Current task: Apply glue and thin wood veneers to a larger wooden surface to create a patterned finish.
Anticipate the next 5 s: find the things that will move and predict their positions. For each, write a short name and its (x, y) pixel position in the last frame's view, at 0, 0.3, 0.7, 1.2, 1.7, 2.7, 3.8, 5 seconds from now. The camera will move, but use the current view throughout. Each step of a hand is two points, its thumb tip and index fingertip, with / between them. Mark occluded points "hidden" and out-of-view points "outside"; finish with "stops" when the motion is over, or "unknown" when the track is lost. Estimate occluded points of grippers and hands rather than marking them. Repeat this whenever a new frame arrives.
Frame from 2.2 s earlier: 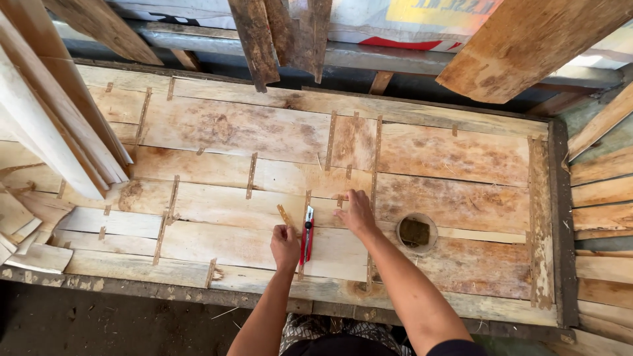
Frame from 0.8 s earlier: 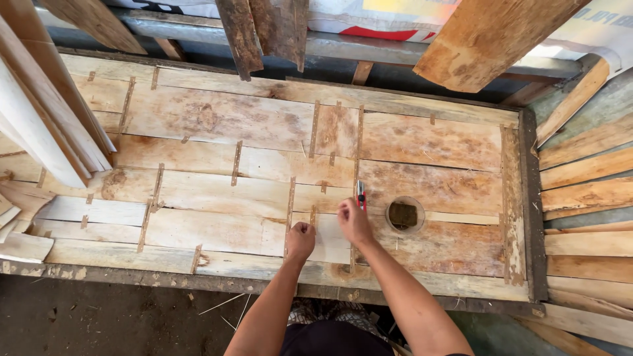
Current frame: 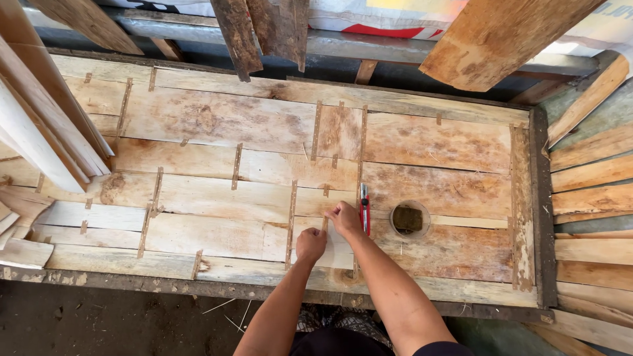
brown paper tape strip: (324, 224) (324, 225) (326, 225) (330, 235) (310, 237) (422, 223) (421, 216) (309, 259)
left hand: (323, 232)/(322, 237) (323, 232)/(322, 239) (325, 231)/(322, 239) (347, 246)/(345, 248) (312, 240)/(312, 241) (412, 228)/(409, 228) (412, 219)/(407, 209) (307, 264)/(306, 264)
right hand: (324, 213)/(335, 214) (323, 214)/(336, 214) (322, 221)/(336, 215) (322, 223)/(336, 215) (326, 224)/(337, 213) (428, 223)/(434, 219) (417, 217)/(430, 216) (329, 250)/(334, 247)

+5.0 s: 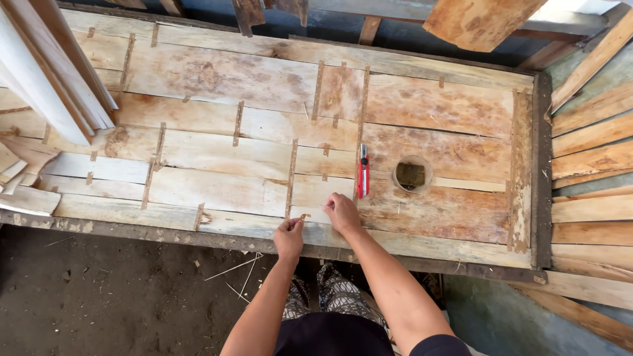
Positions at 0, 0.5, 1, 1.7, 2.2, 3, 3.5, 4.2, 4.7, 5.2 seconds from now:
brown paper tape strip: (304, 217) (307, 213) (317, 210) (319, 212) (317, 214) (318, 218) (316, 224) stops
left hand: (302, 220)/(301, 221) (304, 216)/(303, 219) (316, 217)/(311, 221) (318, 220)/(316, 225) (318, 219)/(314, 224) (316, 225)/(314, 226) (315, 229)/(313, 228) (320, 229)/(307, 228) stops
right hand: (324, 206)/(329, 204) (319, 206)/(328, 204) (320, 204)/(327, 202) (318, 203)/(329, 203) (316, 208)/(329, 201) (318, 208)/(331, 203) (321, 222)/(322, 218) (318, 221)/(322, 221) (315, 220)/(324, 215) (314, 218)/(325, 215)

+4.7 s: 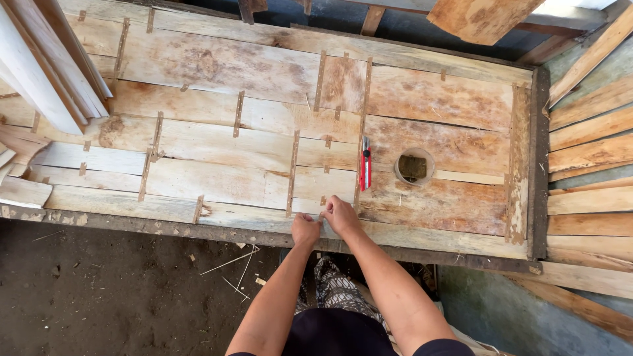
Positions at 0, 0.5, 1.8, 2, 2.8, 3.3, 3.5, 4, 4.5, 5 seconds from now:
brown paper tape strip: (321, 218) (321, 218) (321, 216) (323, 214) (327, 200) (338, 219) (353, 223) (400, 209) (411, 175) (410, 167)
left hand: (322, 221)/(310, 221) (321, 224)/(310, 221) (316, 225)/(308, 215) (311, 221)/(301, 215) (313, 221)/(302, 209) (337, 223)/(330, 206) (351, 225)/(347, 209) (369, 212)/(357, 201) (368, 205)/(366, 202) (369, 186)/(364, 182)
right hand: (320, 214)/(330, 208) (319, 212)/(330, 209) (319, 218)/(331, 207) (320, 222)/(330, 208) (326, 194)/(333, 200) (343, 220)/(341, 219) (354, 221)/(354, 222) (393, 211)/(391, 211) (411, 171)/(413, 174) (410, 168)/(414, 171)

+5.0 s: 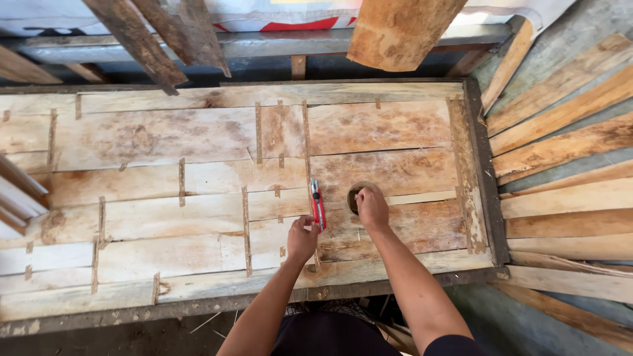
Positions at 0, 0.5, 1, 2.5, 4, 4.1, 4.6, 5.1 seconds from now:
red utility knife: (318, 205) (318, 201) (293, 199) (271, 206) stops
clear plastic cup with sponge: (363, 197) (363, 197) (333, 188) (243, 209) stops
brown paper tape strip: (357, 197) (372, 194) (344, 191) (341, 206) (424, 189) stops
left hand: (318, 225)/(314, 221) (326, 231)/(328, 214) (306, 231)/(292, 209) (330, 243)/(325, 218) (403, 215)/(404, 193) stops
right hand: (357, 197)/(362, 199) (370, 192)/(373, 195) (343, 190)/(344, 191) (333, 207)/(335, 207) (422, 190)/(425, 191) (420, 189)/(423, 190) (419, 189)/(422, 188) (415, 187)/(428, 177)

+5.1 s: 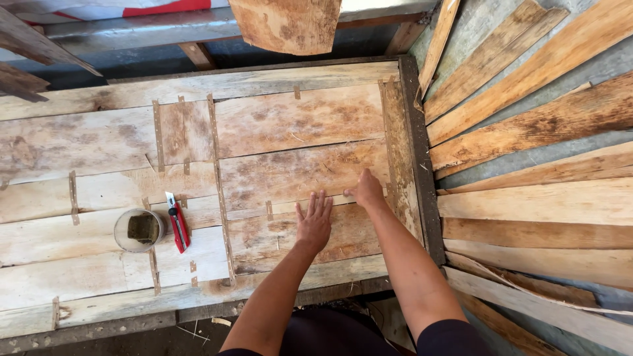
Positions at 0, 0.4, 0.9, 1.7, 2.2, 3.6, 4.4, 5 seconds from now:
left hand: (328, 221)/(330, 197) (328, 222)/(330, 197) (328, 221)/(330, 197) (328, 221)/(330, 197) (329, 220)/(331, 196) (300, 141)/(300, 140) (302, 184)/(303, 180) (294, 184)/(292, 184)
right hand: (346, 188)/(361, 176) (346, 189)/(362, 184) (342, 195)/(358, 185) (343, 188)/(356, 187) (341, 185)/(354, 183) (343, 144)/(345, 146) (318, 179)/(320, 176) (321, 186)/(326, 186)

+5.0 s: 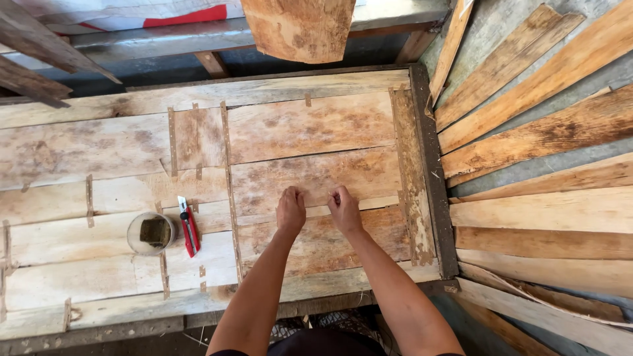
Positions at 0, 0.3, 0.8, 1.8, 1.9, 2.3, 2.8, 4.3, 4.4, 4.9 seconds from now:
left hand: (301, 193)/(300, 193) (287, 221)/(285, 221) (271, 264)/(270, 262) (251, 324)/(251, 318) (250, 318)/(250, 314) (232, 302)/(230, 297) (240, 278)/(237, 252) (253, 246)/(239, 220) (253, 246)/(239, 220) (270, 236)/(255, 212)
right hand: (329, 195)/(334, 195) (314, 215)/(317, 213) (283, 262)/(286, 256) (250, 339)/(257, 330) (249, 333)/(254, 326) (247, 298)/(251, 293) (247, 282)/(255, 252) (334, 212)/(356, 194) (337, 211)/(360, 193) (330, 211)/(355, 192)

